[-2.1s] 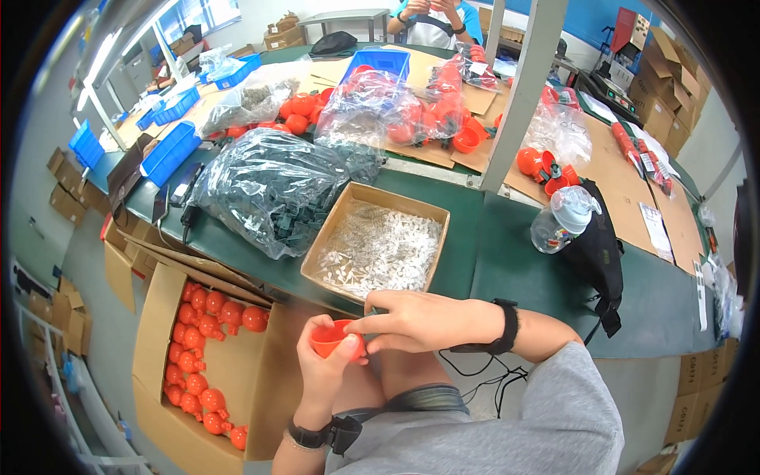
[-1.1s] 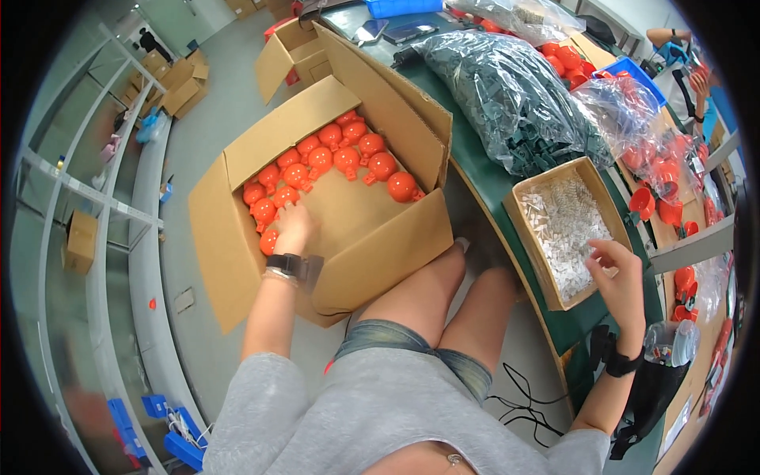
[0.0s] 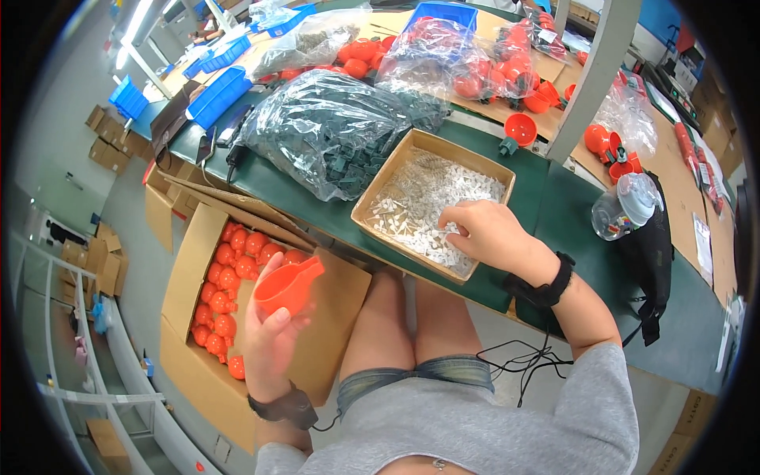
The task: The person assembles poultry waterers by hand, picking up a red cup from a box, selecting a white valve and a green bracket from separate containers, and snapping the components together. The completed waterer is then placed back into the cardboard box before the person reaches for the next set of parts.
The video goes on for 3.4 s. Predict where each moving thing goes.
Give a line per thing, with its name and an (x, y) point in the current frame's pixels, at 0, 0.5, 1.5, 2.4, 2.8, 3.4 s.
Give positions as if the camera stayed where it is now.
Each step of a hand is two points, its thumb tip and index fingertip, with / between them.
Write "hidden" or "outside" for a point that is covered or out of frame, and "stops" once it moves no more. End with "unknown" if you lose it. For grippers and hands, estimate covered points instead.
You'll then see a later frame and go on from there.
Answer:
red plastic cup: (284, 291) (338, 292) (408, 295) (405, 303) (401, 310) (348, 333)
left hand: (270, 303)/(276, 258) (309, 271)/(342, 257) (423, 289)/(413, 253) (424, 291)/(412, 255) (423, 298)/(414, 258) (375, 296)/(378, 288)
right hand: (450, 238)/(447, 230) (445, 244)/(442, 238) (432, 256)/(432, 247) (433, 266)/(428, 258) (429, 263)/(422, 250) (410, 232)/(406, 231)

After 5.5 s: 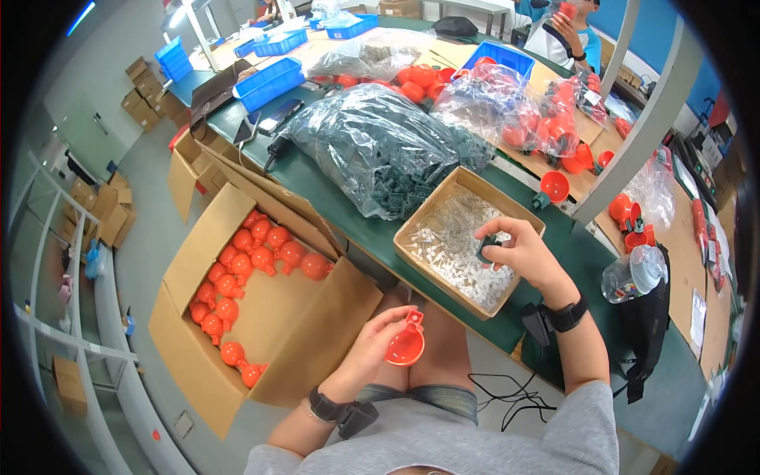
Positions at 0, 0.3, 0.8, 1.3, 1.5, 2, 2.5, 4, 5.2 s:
red plastic cup: (404, 344) (404, 345) (403, 347) (404, 349) (410, 351) (411, 353) (418, 359) (393, 341) (352, 332)
green plastic bracket: (489, 247) (482, 243) (483, 248) (497, 237) (509, 224) (489, 258) (480, 279) (510, 239) (495, 254)
left hand: (403, 321)/(413, 311) (402, 323)/(414, 312) (404, 326)/(414, 313) (405, 331)/(416, 318) (410, 332)/(421, 318) (413, 336)/(424, 318) (423, 343)/(436, 327) (400, 333)/(403, 303) (353, 326)/(365, 309)
right hand: (488, 253)/(477, 237) (483, 254)/(474, 232) (482, 237)/(475, 243) (504, 210)/(485, 218) (520, 200)/(497, 207) (472, 265)/(473, 251) (471, 279)/(469, 277) (494, 246)/(498, 234) (482, 259)/(482, 251)

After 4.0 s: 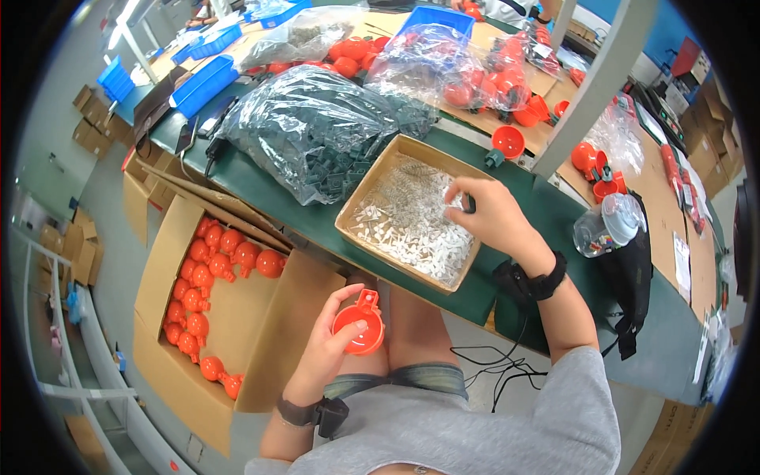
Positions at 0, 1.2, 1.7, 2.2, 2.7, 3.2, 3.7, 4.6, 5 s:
red plastic cup: (357, 330) (315, 327) (349, 329) (372, 304) (378, 306) (376, 305) (378, 307) (376, 306) (372, 304)
green plastic bracket: (468, 204) (453, 222) (455, 216) (451, 244) (438, 258) (445, 229) (437, 227) (425, 224) (424, 229)
left hand: (363, 322)/(363, 288) (314, 320)/(325, 300) (349, 321)/(362, 304) (362, 286)/(380, 271) (373, 291)/(389, 272) (368, 291)/(386, 274) (369, 292)/(386, 275) (367, 289)/(383, 274) (362, 286)/(381, 272)
right hand: (451, 213)/(454, 201) (440, 230)/(439, 221) (444, 219)/(452, 212) (420, 262)/(412, 248) (413, 283)/(412, 262) (431, 242)/(431, 230) (433, 240)/(422, 226) (430, 246)/(411, 212) (427, 249)/(410, 213)

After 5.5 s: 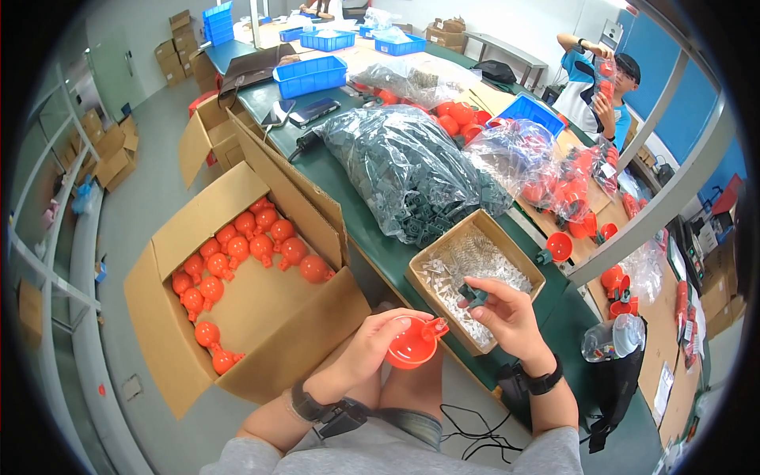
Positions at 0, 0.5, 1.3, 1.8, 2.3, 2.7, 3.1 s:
green plastic bracket: (473, 296) (471, 300) (455, 319) (447, 327) (445, 347) (447, 346) (441, 351)
left hand: (405, 319)/(429, 319) (409, 317)/(433, 321) (409, 318)/(432, 319) (404, 318)/(428, 319) (395, 317)/(425, 328) (409, 327)/(423, 320) (426, 350)/(407, 337)
right hand: (471, 313)/(465, 282) (470, 318)/(467, 286) (455, 337)/(447, 305) (452, 341)/(441, 311) (447, 357)/(433, 335) (440, 364)/(433, 335) (438, 365)/(432, 341)

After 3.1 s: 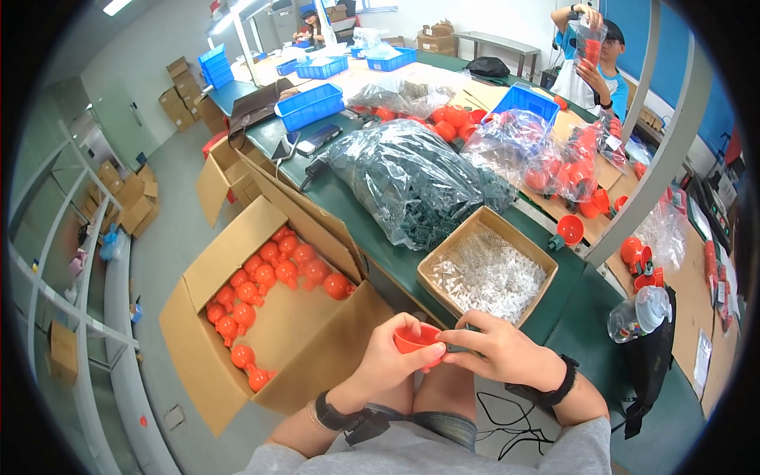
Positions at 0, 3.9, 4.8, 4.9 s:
red plastic cup: (417, 342) (447, 288) (554, 251) (558, 247)
green plastic bracket: (452, 346) (477, 298) (576, 226) (581, 226)
right hand: (451, 360)/(441, 337) (474, 312)/(466, 287) (573, 233)/(576, 214) (580, 230)/(583, 215)

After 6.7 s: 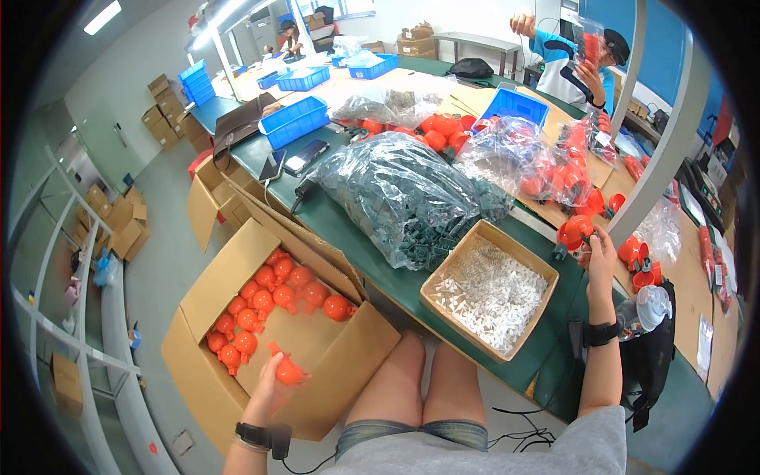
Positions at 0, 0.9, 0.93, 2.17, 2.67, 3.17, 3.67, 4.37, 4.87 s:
red plastic cup: (578, 229) (589, 220) (590, 219) (580, 220) stops
red plastic cup: (289, 372) (326, 387) (327, 386) (427, 362) (438, 357) (443, 361) (451, 367) (462, 367) (476, 365)
green plastic bracket: (587, 246) hidden hidden (564, 218) (564, 218) (564, 218) (564, 218) (564, 218) hidden
left hand: (277, 353)/(288, 356) (333, 378)/(337, 368) (334, 379)/(337, 368) (411, 334)/(427, 336) (418, 328)/(435, 328) (431, 329)/(441, 327) (442, 335)/(451, 332) (458, 335)/(462, 329) (473, 338)/(473, 329)
right hand: (595, 232)/(591, 224) (603, 233)/(600, 220) (604, 233)/(602, 219) (499, 314)/(498, 308) (498, 308)/(499, 304) (492, 322)/(488, 315) (488, 323)/(487, 319) (480, 336)/(476, 331) (482, 340)/(485, 328)

